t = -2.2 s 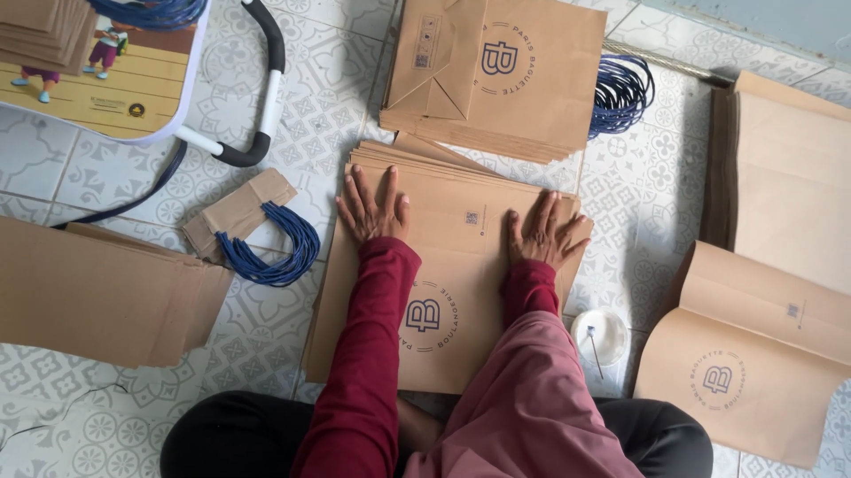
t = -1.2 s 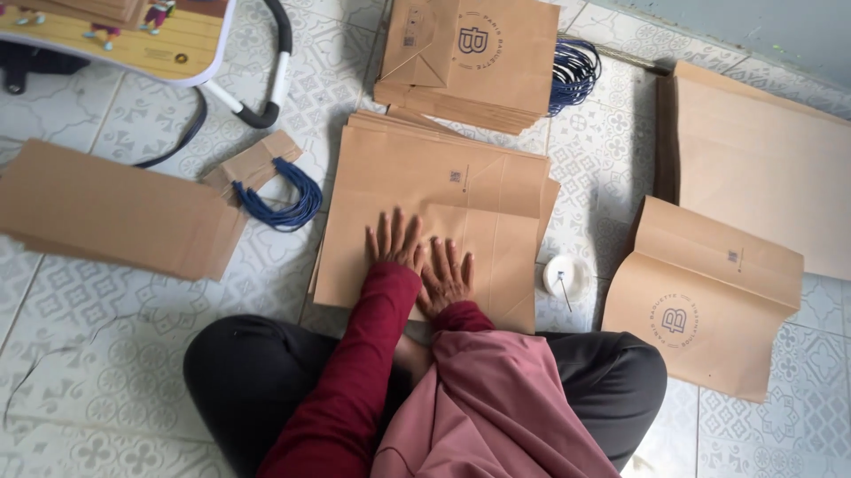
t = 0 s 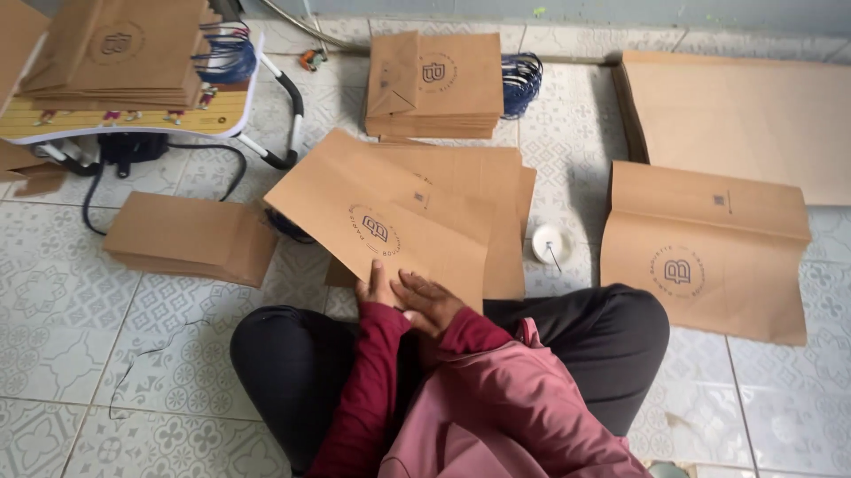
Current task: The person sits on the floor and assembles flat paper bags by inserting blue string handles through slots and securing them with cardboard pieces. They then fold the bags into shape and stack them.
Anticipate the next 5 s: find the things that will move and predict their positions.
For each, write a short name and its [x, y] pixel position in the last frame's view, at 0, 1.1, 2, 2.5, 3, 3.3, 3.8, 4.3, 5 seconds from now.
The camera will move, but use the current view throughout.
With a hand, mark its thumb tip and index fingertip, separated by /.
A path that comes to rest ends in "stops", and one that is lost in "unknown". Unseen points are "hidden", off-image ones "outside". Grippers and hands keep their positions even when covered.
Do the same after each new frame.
brown paper bag with blue logo: [386, 226] [361, 233] [379, 223] [388, 217] [413, 216] [432, 211] [429, 204] [437, 186] [432, 199]
left hand: [383, 254]/[372, 264] [316, 257]/[311, 248] [323, 247]/[316, 219] [332, 230]/[320, 217] [346, 231]/[336, 216] [358, 224]/[354, 217] [358, 226]/[357, 227] [415, 226]/[406, 228] [360, 226]/[336, 235]
right hand: [405, 309]/[395, 288] [450, 234]/[453, 220] [465, 233]/[471, 203] [471, 219]/[482, 201] [479, 206]/[490, 193] [485, 199]/[495, 198] [483, 185]/[492, 184] [447, 259]/[419, 228] [427, 255]/[415, 240]

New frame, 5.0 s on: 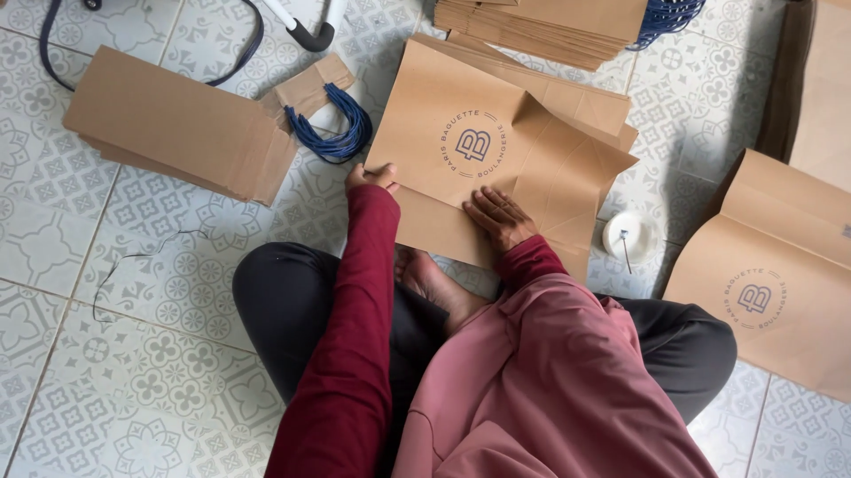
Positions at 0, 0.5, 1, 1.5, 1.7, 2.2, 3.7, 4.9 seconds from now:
left hand: [398, 161]/[365, 162] [396, 165]/[373, 166] [385, 172]/[377, 172] [388, 175]/[379, 173] [387, 175]/[380, 173] [442, 184]/[436, 152] [383, 170]/[377, 164] [462, 183]/[454, 164]
right hand: [480, 232]/[467, 205] [482, 224]/[466, 205] [481, 219]/[465, 208] [464, 213]/[444, 192] [463, 218]/[443, 189] [459, 218]/[440, 193] [472, 210]/[439, 195] [457, 223]/[442, 198]

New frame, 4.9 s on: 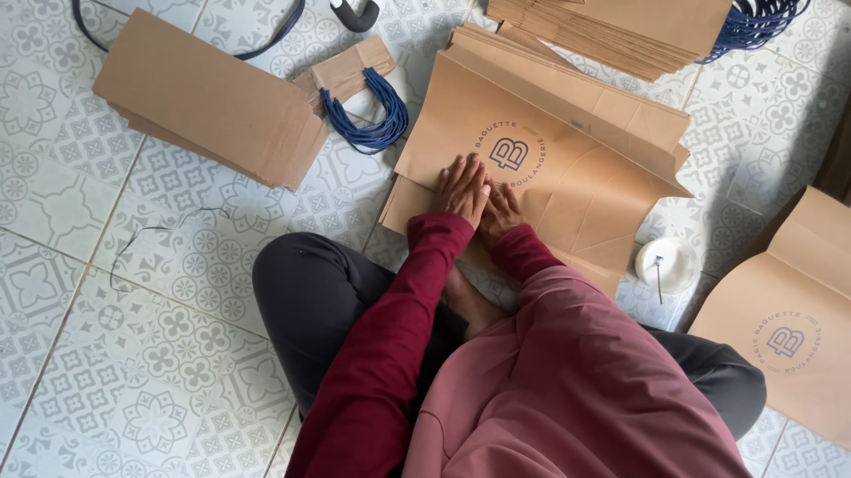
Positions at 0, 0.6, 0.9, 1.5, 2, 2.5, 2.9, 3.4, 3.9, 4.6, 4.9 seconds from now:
brown paper bag with blue logo: [535, 166] [533, 168] [531, 159] [532, 161] [518, 169] [522, 163] [523, 164] [525, 165] [521, 170] [525, 179] [517, 172]
left hand: [490, 186]/[483, 164] [479, 183]/[447, 148] [490, 185]/[445, 142] [493, 209]/[446, 143] [462, 185]/[436, 147] [484, 211]/[443, 145] [488, 212]/[443, 144] [488, 215]/[461, 145] [499, 224]/[490, 178] [508, 185]/[475, 147] [503, 190]/[470, 145]
right hand: [478, 225]/[466, 198] [483, 220]/[468, 208] [544, 241]/[534, 229] [540, 243]/[536, 238] [467, 184]/[481, 156] [518, 225]/[541, 201] [562, 262]/[585, 237] [562, 259]/[557, 248] [504, 230]/[508, 197] [519, 131]/[517, 111] [506, 112]/[516, 97]

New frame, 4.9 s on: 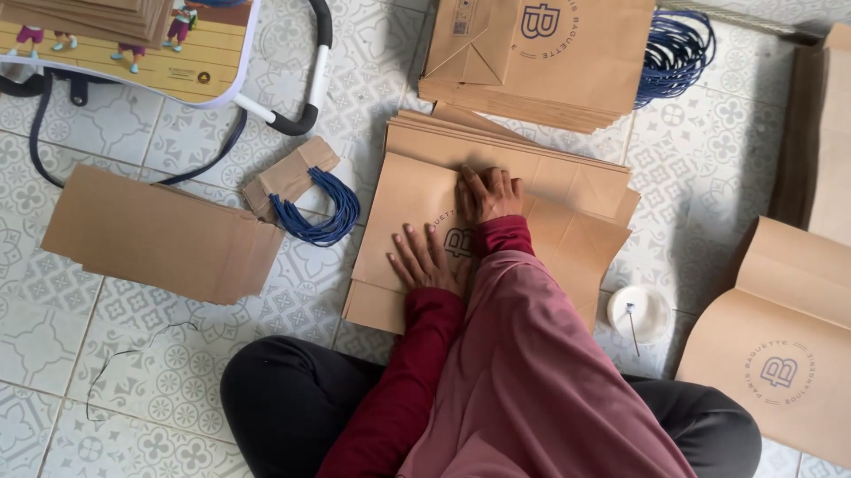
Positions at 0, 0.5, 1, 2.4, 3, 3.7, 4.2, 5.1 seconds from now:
brown paper bag with blue logo: [481, 246] [479, 245] [481, 245] [487, 251] [493, 251] [493, 249] [489, 248] [560, 306]
left hand: [471, 264]/[430, 228] [461, 243]/[434, 214] [442, 198]/[408, 168] [431, 197]/[405, 169] [495, 279]/[477, 244] [432, 285]/[387, 252] [443, 303]/[422, 270] [554, 388]/[530, 318]
right hand: [461, 189]/[469, 174] [469, 187]/[460, 180] [462, 193]/[461, 180] [452, 254]/[458, 220] [506, 301]/[529, 271] [498, 318]/[536, 277] [554, 326]/[585, 300] [663, 399]/[735, 374]

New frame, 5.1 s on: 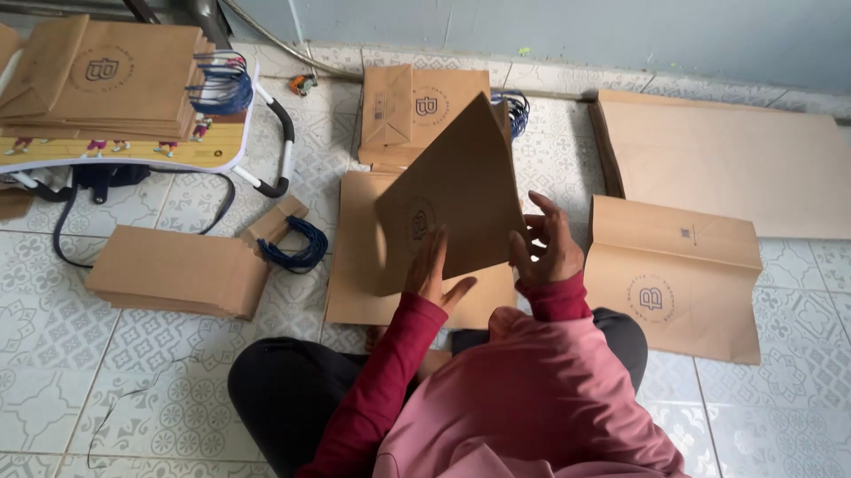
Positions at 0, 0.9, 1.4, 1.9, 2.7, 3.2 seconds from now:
brown paper bag with blue logo: [455, 206] [456, 188] [476, 213] [463, 215] [459, 206] [455, 198]
left hand: [476, 280]/[445, 230] [430, 237]/[413, 195] [447, 269]/[426, 246] [425, 249]/[435, 226] [438, 287]/[437, 267] [441, 277]/[425, 281]
right hand: [518, 235]/[536, 198] [470, 222]/[466, 193] [526, 291]/[527, 272] [507, 240]/[491, 203] [473, 291]/[470, 267] [440, 282]/[441, 278]

